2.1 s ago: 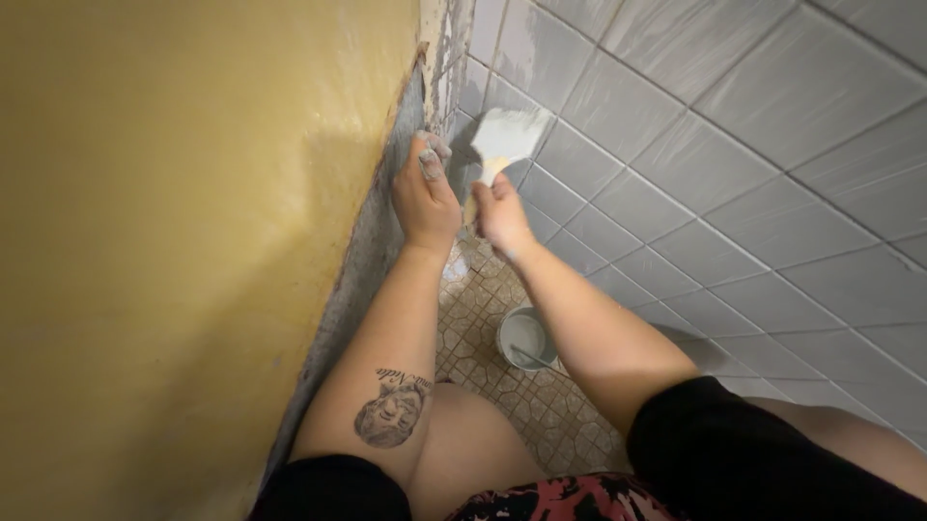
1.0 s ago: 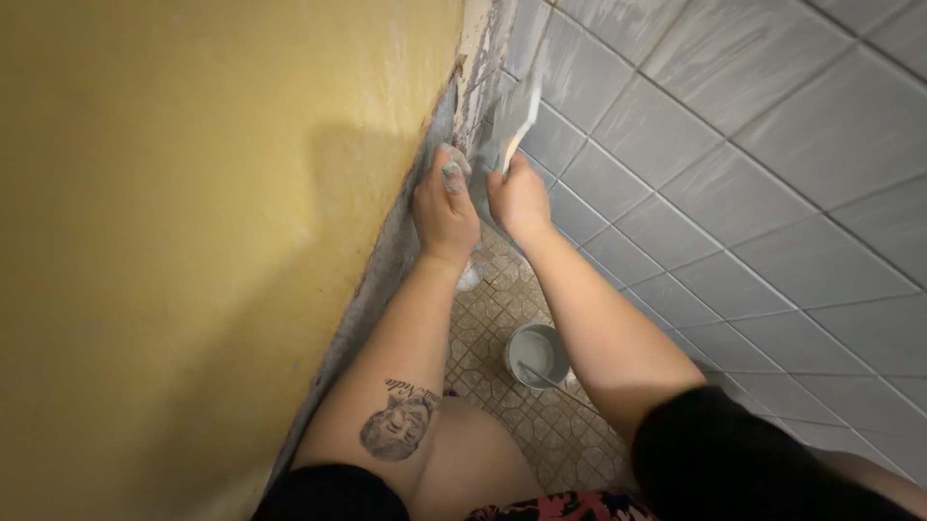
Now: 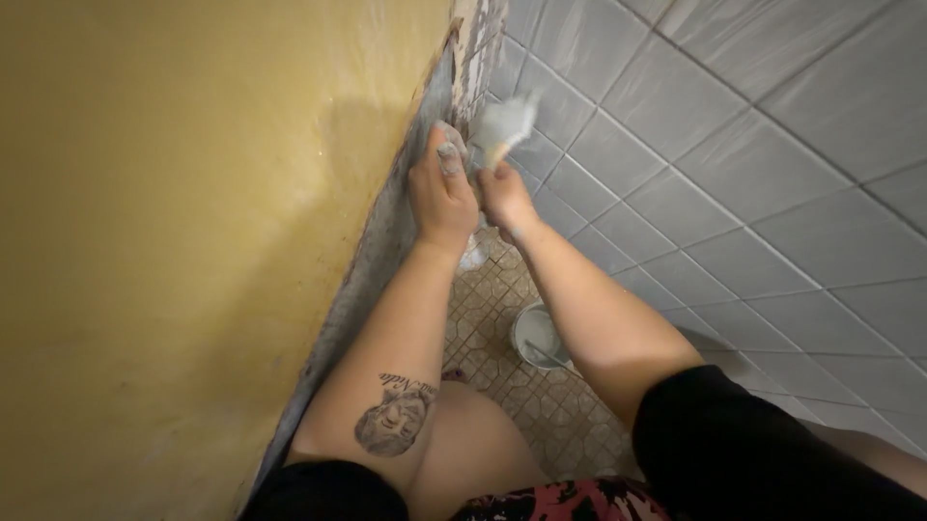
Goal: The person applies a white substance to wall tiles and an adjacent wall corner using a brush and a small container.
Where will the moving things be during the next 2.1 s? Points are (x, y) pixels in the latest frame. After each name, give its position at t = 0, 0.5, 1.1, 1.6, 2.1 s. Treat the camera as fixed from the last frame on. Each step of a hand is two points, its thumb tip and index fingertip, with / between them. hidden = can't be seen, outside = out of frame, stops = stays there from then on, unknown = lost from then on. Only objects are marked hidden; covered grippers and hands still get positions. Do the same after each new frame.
wide paintbrush with wooden handle: (498, 148) (536, 128) outside (555, 188) (670, 143)
left hand: (450, 146)/(461, 145) (449, 151)/(461, 151) (458, 156)/(468, 158) (455, 158)/(461, 142) (482, 182)/(486, 168)
right hand: (481, 165)/(473, 169) (528, 156)/(522, 169) outside/(589, 31) (537, 190)/(526, 192) (630, 164)/(618, 160)

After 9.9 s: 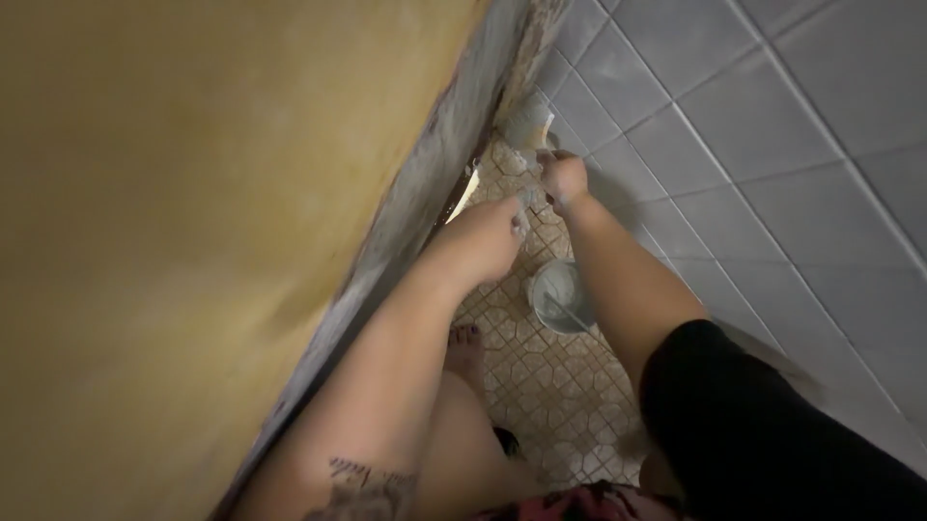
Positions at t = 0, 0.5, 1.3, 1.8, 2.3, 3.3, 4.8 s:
wide paintbrush with wooden handle: (540, 137) (548, 152) (532, 130) (534, 127) (538, 132) (548, 147) (536, 109)
left hand: (516, 232)/(514, 212) (511, 232)/(507, 209) (516, 240)/(506, 230) (514, 234)/(504, 224) (511, 239)/(500, 227) (513, 243)/(505, 233) (514, 246)/(505, 234)
right hand: (540, 156)/(538, 161) (550, 169)/(551, 178) (535, 144)/(539, 149) (540, 143)/(543, 150) (541, 146)/(541, 154) (558, 161)/(556, 170) (546, 126)/(545, 135)

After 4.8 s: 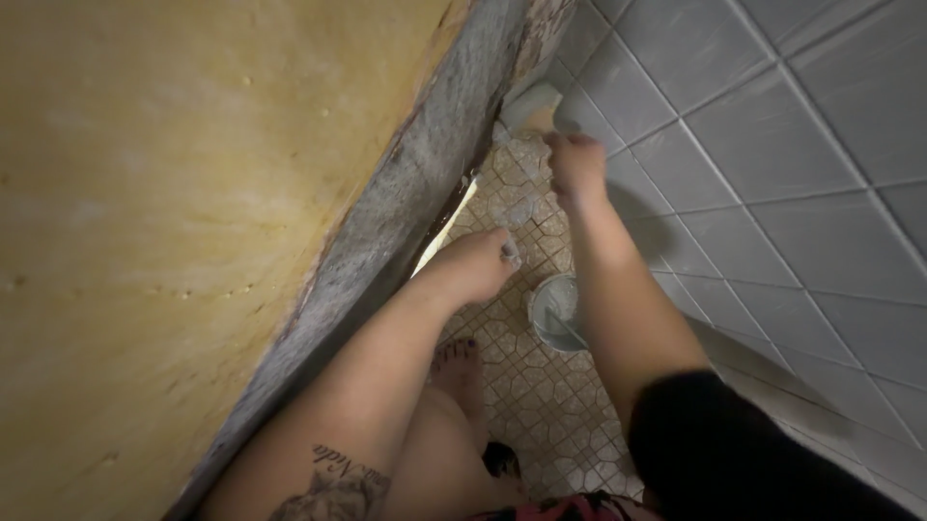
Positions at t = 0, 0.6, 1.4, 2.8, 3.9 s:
wide paintbrush with wooden handle: (542, 120) (550, 129) (542, 111) (592, 55) (563, 91)
left hand: (511, 265)/(504, 250) (511, 263)/(505, 251) (518, 263)/(512, 236) (520, 258)/(507, 235) (512, 240)/(503, 224)
right hand: (551, 138)/(550, 147) (565, 153)/(558, 159) (566, 138)/(561, 142) (620, 76)/(605, 89) (584, 139)/(583, 139)

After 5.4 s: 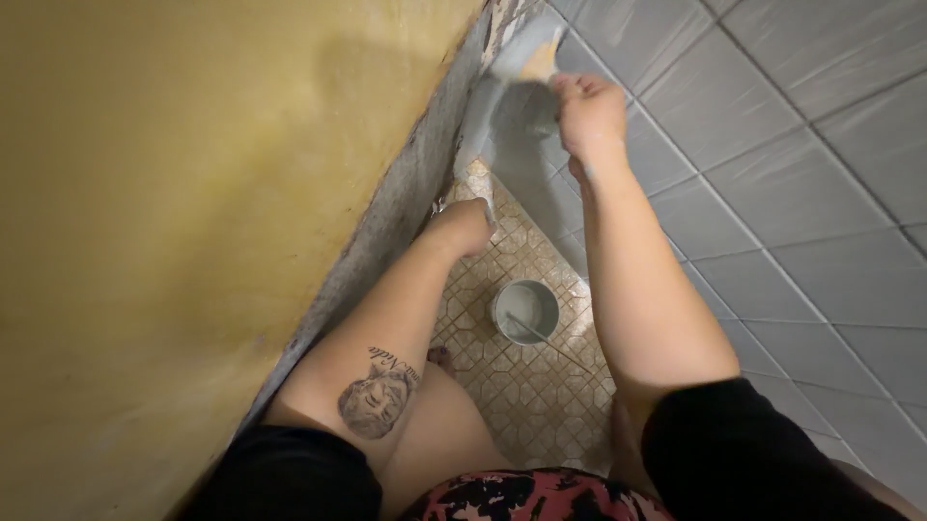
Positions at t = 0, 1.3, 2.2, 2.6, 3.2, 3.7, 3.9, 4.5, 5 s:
wide paintbrush with wooden handle: (540, 62) (537, 65) (528, 86) (519, 92) (507, 100) (517, 128) (505, 165) (491, 168) (528, 139)
left hand: (492, 229)/(483, 216) (478, 229)/(477, 225) (472, 228)/(474, 222) (469, 228)/(473, 221) (474, 214)/(471, 210) (520, 151)/(527, 181) (527, 166)/(536, 176) (501, 172)/(490, 176) (523, 143)/(511, 139)
right hand: (563, 78)/(557, 89) (561, 100)/(547, 109) (551, 104)/(546, 125) outside (512, 114)/(515, 127) (529, 174)/(546, 170) (534, 240)/(551, 212) (630, 299)/(624, 275) (625, 284)/(621, 263)

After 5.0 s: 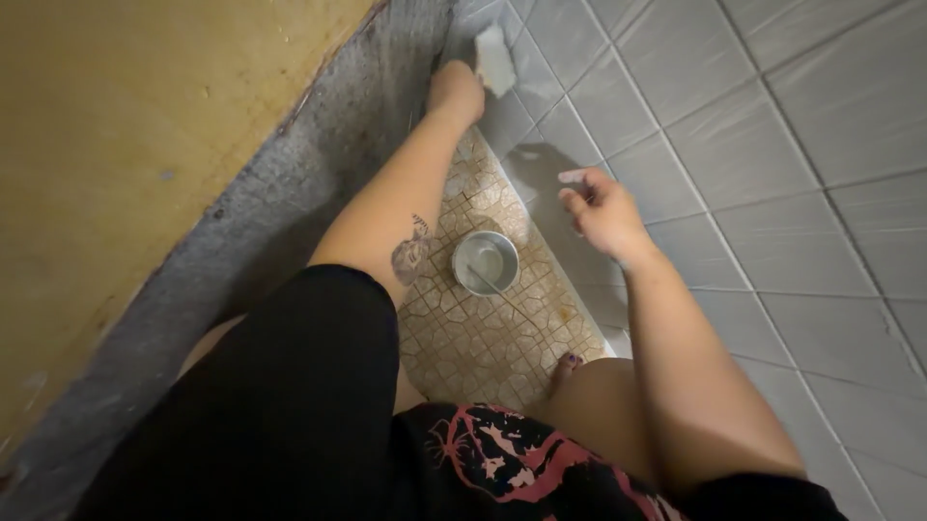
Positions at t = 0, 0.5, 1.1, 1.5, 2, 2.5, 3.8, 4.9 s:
wide paintbrush with wooden handle: (487, 69) (476, 88) (520, 76) (512, 97) (516, 88) (505, 57) (482, 261) (495, 248)
left hand: (482, 72)/(471, 69) (473, 85)/(460, 81) (506, 73)/(495, 72) (500, 98)/(492, 104) (504, 93)/(497, 90) (497, 57)/(486, 51) (472, 131)/(464, 131) (465, 132)/(456, 145)
right hand: (561, 198)/(560, 182) (551, 206)/(553, 191) (549, 205)/(548, 192) (542, 220)/(539, 209) (534, 224)/(530, 213) (531, 227)/(525, 218) (494, 265)/(492, 264) (510, 247)/(516, 250)

